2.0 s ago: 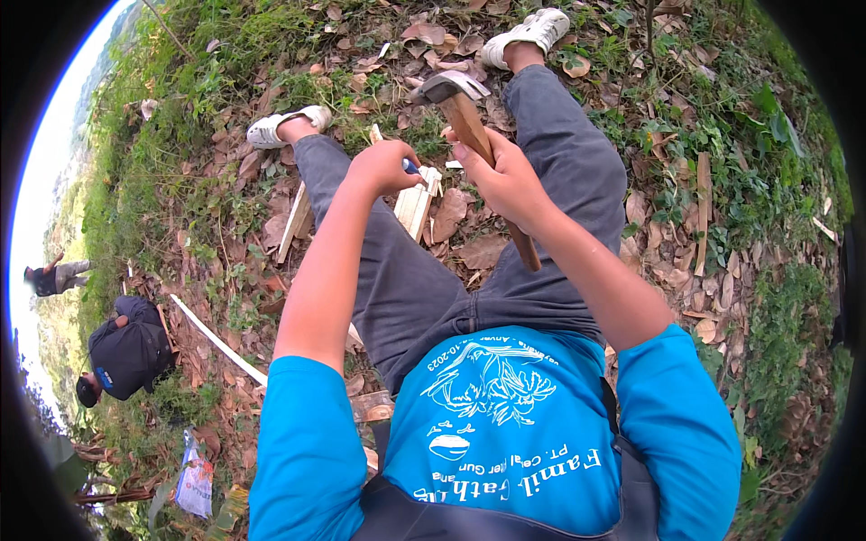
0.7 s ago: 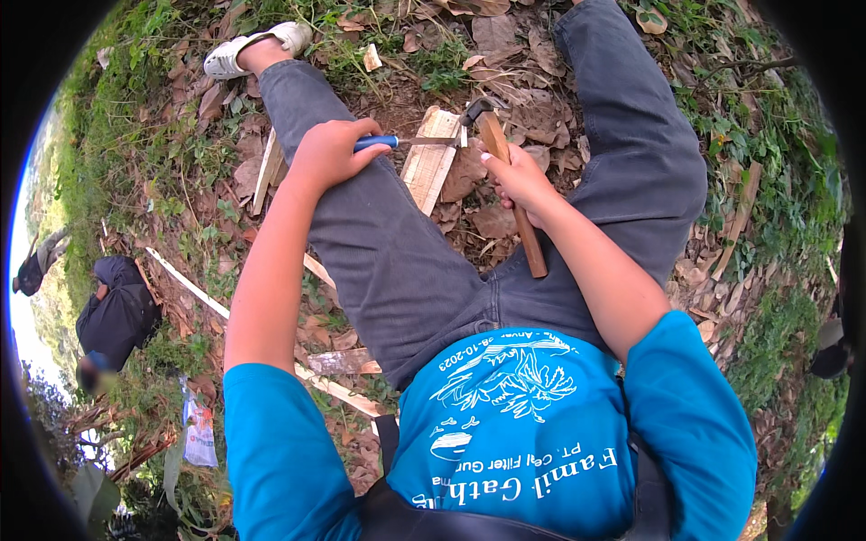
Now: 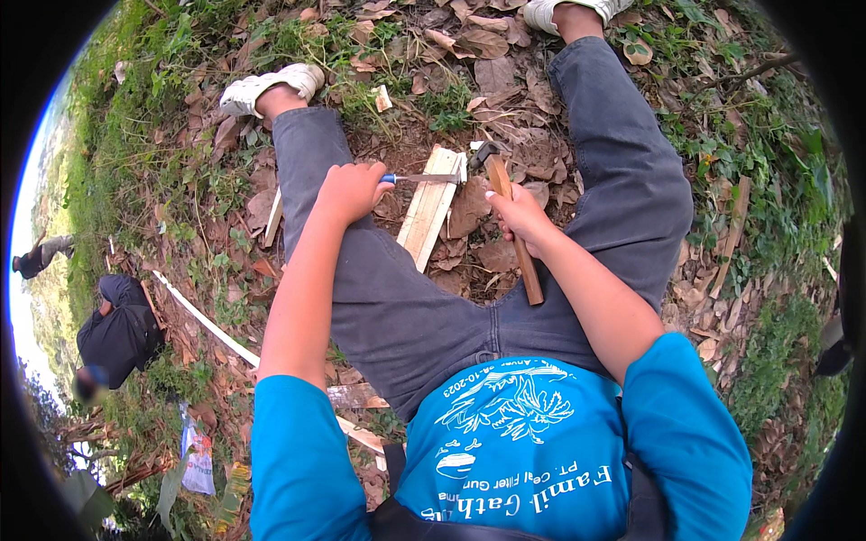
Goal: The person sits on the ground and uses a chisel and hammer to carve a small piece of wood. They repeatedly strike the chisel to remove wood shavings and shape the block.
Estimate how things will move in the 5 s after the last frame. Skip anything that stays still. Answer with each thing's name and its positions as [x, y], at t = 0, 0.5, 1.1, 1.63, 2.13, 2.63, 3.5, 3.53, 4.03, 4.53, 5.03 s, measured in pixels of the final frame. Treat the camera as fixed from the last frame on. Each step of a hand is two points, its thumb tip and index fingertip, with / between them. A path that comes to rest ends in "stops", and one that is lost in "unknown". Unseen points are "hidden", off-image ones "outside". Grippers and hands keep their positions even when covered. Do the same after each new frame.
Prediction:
claw hammer with wooden handle: [509, 216] [502, 216] [495, 220] [487, 224] stops
blue-handled chisel: [409, 177] [403, 183] [396, 183] [401, 198] [414, 170] stops
left hand: [391, 183]/[376, 176] [386, 191]/[374, 181] [385, 192]/[371, 186] [390, 217]/[378, 192] [416, 173]/[407, 153] [422, 168]/[414, 151] [432, 170]/[424, 154] stops
right hand: [487, 194]/[490, 197] [478, 195]/[483, 198] [473, 202]/[476, 205] [463, 203]/[469, 203] [464, 205]/[469, 206] stops

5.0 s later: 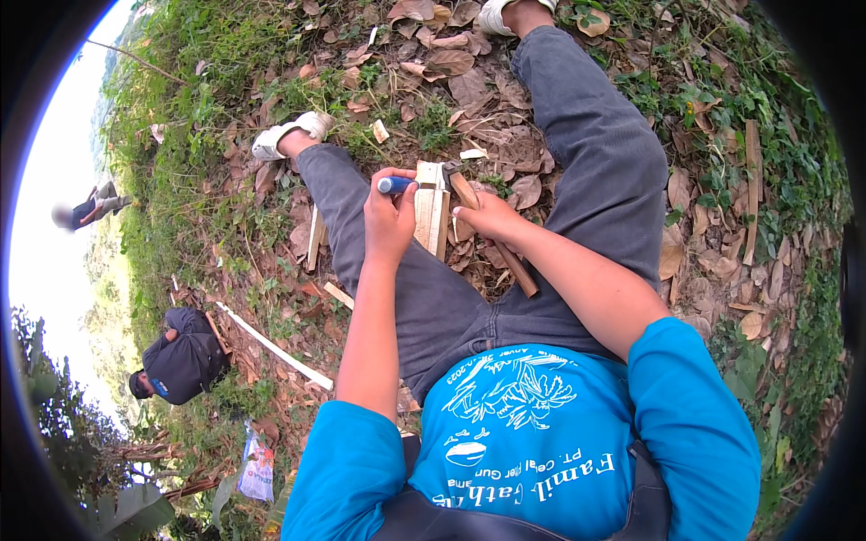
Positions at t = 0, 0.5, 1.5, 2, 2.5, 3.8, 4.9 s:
claw hammer with wooden handle: [484, 225] [485, 224] [502, 189] [434, 228] [488, 186] [500, 199] [505, 230]
blue-handled chisel: [401, 184] [400, 183] [420, 170] [434, 167] [432, 168] [426, 174] hidden
left hand: [412, 185]/[404, 172] [411, 184]/[403, 171] [435, 173]/[422, 161] [447, 177]/[432, 153] [448, 178]/[438, 159] [441, 182]/[431, 172] [419, 194]/[427, 185]
right hand: [453, 210]/[463, 213] [455, 211]/[465, 214] [473, 181]/[474, 165] [412, 265]/[403, 204] [447, 238]/[439, 207] [429, 242]/[435, 234] [476, 213]/[487, 225]

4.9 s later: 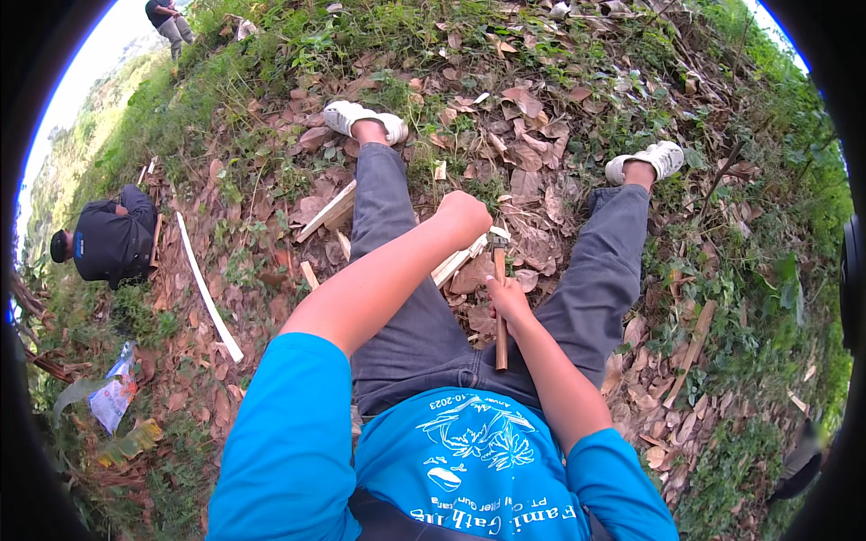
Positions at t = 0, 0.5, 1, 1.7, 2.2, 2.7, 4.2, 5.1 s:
claw hammer with wooden handle: [501, 298] [477, 317] [476, 319] [472, 316] [472, 321] [462, 312] [485, 320] [515, 324]
blue-handled chisel: hidden hidden [446, 271] [458, 247] hidden hidden [456, 258] [498, 296]
left hand: [458, 233]/[466, 230] [445, 257]/[454, 253] [430, 297]/[448, 272] [425, 261]/[450, 248] [464, 231]/[450, 221] [458, 224]/[458, 224] [445, 268]/[455, 257] unknown
right hand: [486, 274]/[488, 287] [456, 295]/[458, 312] [456, 298]/[460, 314] [454, 296]/[458, 312] [452, 299]/[461, 318] [442, 293]/[448, 305] [465, 272]/[456, 276] [492, 270]/[492, 292]

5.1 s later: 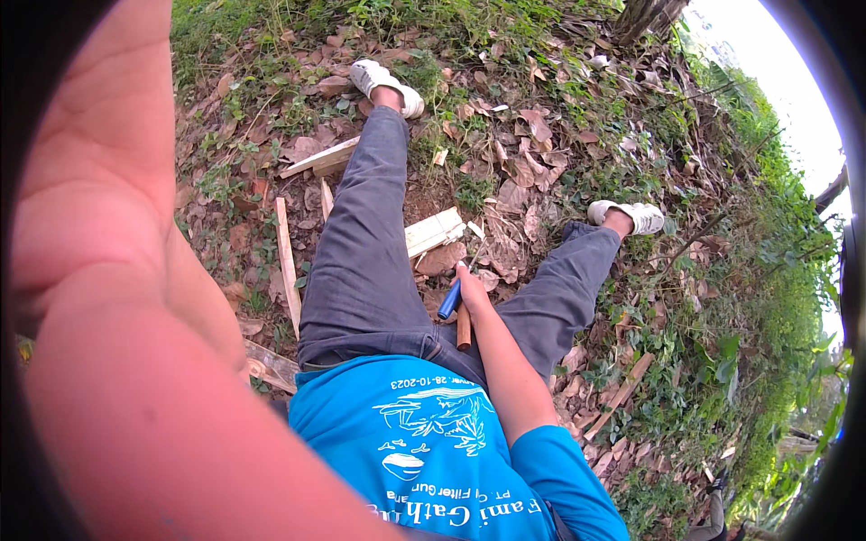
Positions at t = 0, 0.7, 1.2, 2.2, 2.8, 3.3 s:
claw hammer with wooden handle: [464, 319] [458, 318] [456, 315] [444, 298] [436, 303] [453, 313]
blue-handled chisel: [456, 288] [446, 288] [455, 286] [446, 205] [440, 201] [443, 221]
right hand: [458, 262]/[451, 283] [443, 262]/[438, 286] [464, 258]/[445, 271] [449, 254]/[427, 274] [425, 264]/[411, 279] [444, 274]/[434, 283]

